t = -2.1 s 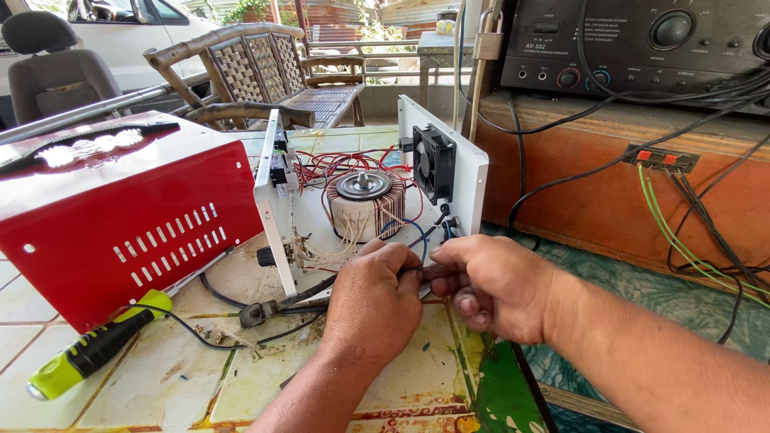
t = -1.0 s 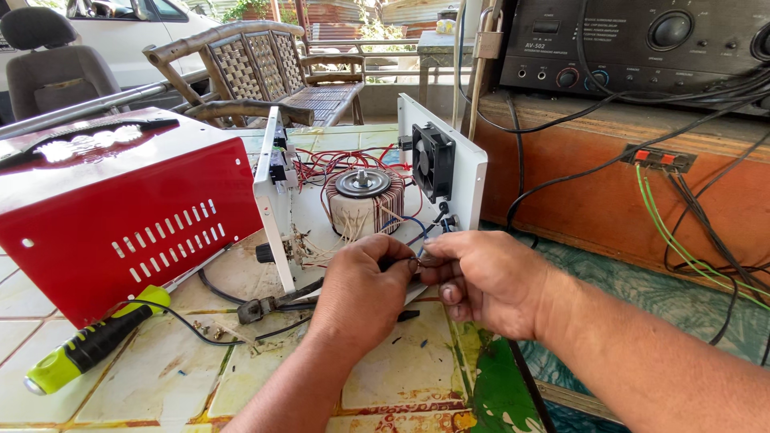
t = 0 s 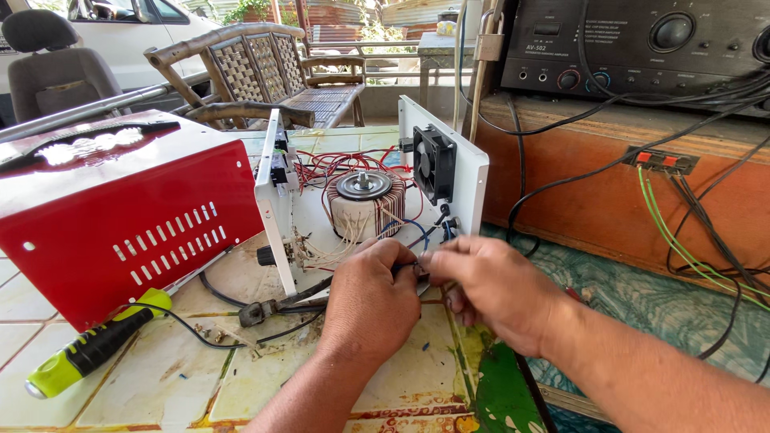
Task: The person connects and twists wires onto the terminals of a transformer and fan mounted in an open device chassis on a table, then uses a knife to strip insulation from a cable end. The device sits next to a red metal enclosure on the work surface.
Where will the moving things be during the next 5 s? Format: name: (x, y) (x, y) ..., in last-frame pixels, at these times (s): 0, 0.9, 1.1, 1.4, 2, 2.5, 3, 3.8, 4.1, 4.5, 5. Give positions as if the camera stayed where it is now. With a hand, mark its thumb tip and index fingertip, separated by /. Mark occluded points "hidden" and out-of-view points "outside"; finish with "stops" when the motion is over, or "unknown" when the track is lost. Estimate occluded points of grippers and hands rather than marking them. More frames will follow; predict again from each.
right hand: (430, 259)/(428, 272) (431, 263)/(424, 249) (426, 282)/(422, 259) (425, 283)/(414, 264) (427, 252)/(431, 277) (430, 278)/(417, 260) (430, 264)/(433, 264) (430, 280)/(424, 263) (429, 263)/(435, 275) (434, 261)/(434, 253) (431, 267)/(434, 276)

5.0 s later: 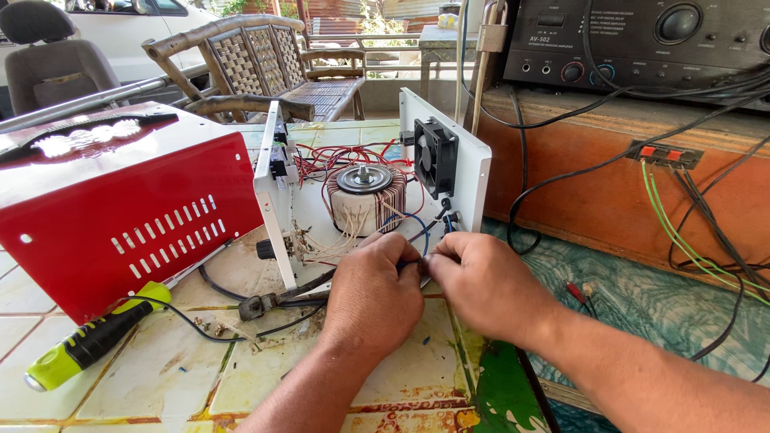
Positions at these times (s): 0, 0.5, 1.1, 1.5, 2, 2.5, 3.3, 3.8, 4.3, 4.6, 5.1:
blue wire: (426, 231) (425, 231) (426, 231) (426, 229) (429, 229) (420, 220) (433, 215) stops
left hand: (413, 264)/(412, 260) (411, 261)/(409, 260) (412, 262)/(410, 258) (411, 259)/(410, 258) (417, 260)/(415, 253) (404, 241)/(404, 252) (417, 260)/(414, 244) (401, 248)/(402, 255) (404, 248)/(405, 247) (404, 245)/(402, 254) (403, 243)/(401, 260)
right hand: (432, 261)/(435, 270) (428, 270)/(422, 253) (428, 253)/(435, 270) (430, 261)/(428, 235) (432, 249)/(429, 271) (431, 259)/(419, 253) (432, 245)/(422, 254) stops

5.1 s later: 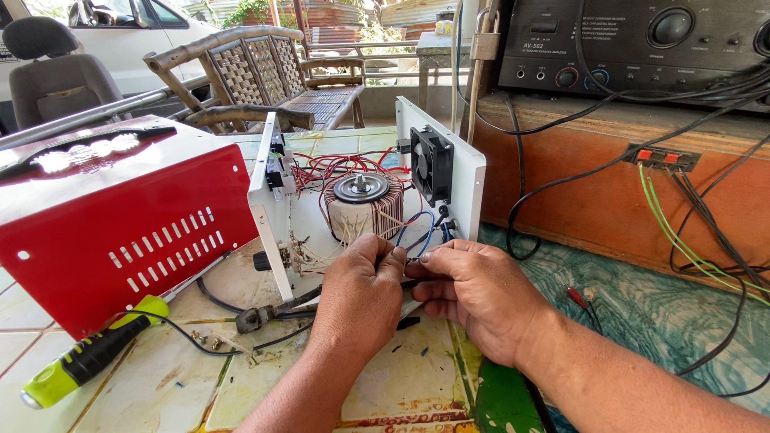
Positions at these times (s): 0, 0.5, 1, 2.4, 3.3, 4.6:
left hand: (400, 251)/(398, 268) (397, 247)/(397, 262) (407, 250)/(402, 262) (421, 274)/(419, 266) (414, 261)/(416, 265) (410, 272)/(410, 270)
right hand: (430, 255)/(421, 262) (431, 256)/(420, 262) (439, 255)/(431, 258) (421, 251)/(429, 278) (438, 257)/(420, 258) (430, 260)/(436, 278)

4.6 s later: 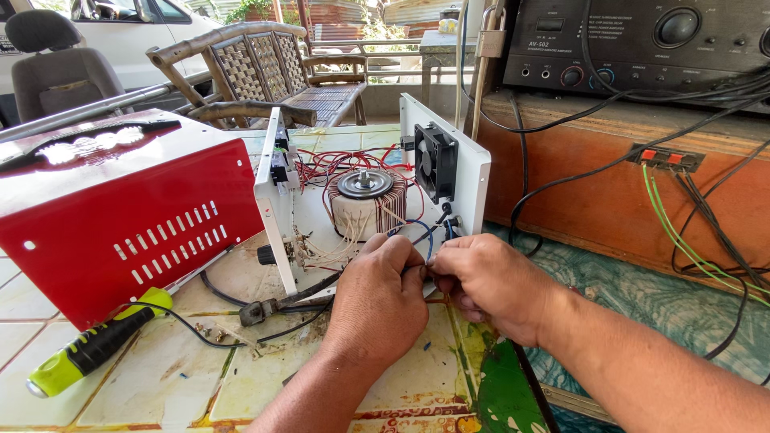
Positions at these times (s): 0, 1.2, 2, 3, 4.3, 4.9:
left hand: (412, 270)/(412, 268) (409, 260)/(409, 263) (407, 259)/(407, 262) (409, 258)/(408, 261) (410, 256)/(408, 259) (406, 254)/(408, 249)
right hand: (432, 259)/(438, 277) (430, 253)/(439, 267) (425, 266)/(433, 272) (431, 252)/(437, 267) (429, 269)/(428, 257) (428, 247)/(431, 259)

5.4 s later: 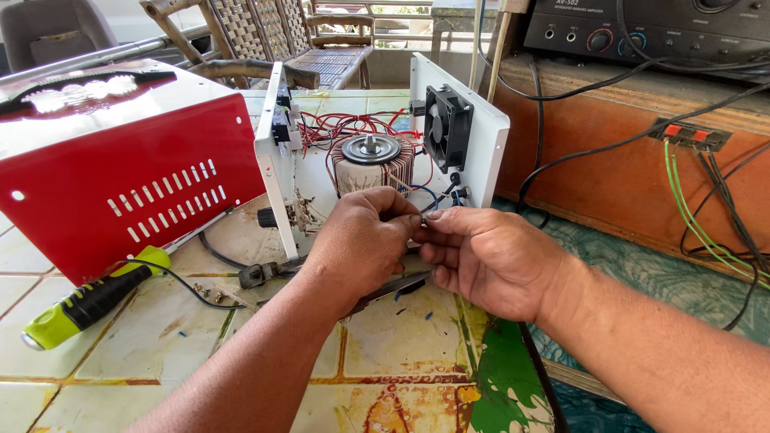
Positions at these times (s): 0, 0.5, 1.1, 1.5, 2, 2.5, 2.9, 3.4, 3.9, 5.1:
short black wire piece: (265, 299) (265, 299) (265, 299) (265, 299) (265, 299) (265, 299) hidden hidden hidden (319, 283)
black power cord with strain relief: (292, 265) (293, 262) (291, 261) (290, 258) (292, 259) (284, 261) (264, 282) stops
left hand: (421, 216)/(422, 225) (416, 201)/(418, 208) (407, 209)/(414, 214) (390, 222)/(398, 219) (404, 258)/(405, 241) (397, 234)/(395, 234) (366, 225)/(366, 225) (349, 235)/(346, 232) (345, 229)/(345, 230) (294, 297)/(286, 294)
right hand: (434, 216)/(421, 222) (444, 191)/(432, 193) (430, 205)/(418, 204) (422, 226)/(415, 225) (434, 223)/(438, 193) (429, 217)/(424, 199) (424, 229)/(414, 225) (425, 225)/(411, 220) (408, 233)/(397, 225) (348, 289)/(343, 272)

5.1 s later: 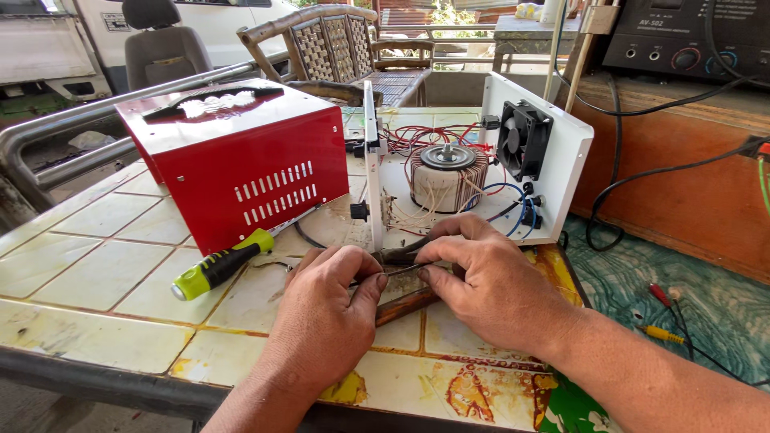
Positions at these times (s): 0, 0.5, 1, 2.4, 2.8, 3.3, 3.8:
short black wire piece: (401, 271) (427, 234) (443, 194) (474, 249) (483, 251) (473, 249) (477, 247)
left hand: (380, 280)/(373, 278) (365, 266)/(356, 263) (379, 220)/(375, 240) (465, 256)/(457, 271) (465, 247)/(449, 276) (466, 246)/(465, 246) (475, 250)/(469, 263)
right hand: (426, 277)/(422, 262) (480, 239)/(484, 245) (523, 239)/(499, 230) (511, 237)/(501, 235) (517, 238)/(509, 246) (489, 247)/(474, 253) (494, 243)/(484, 253)

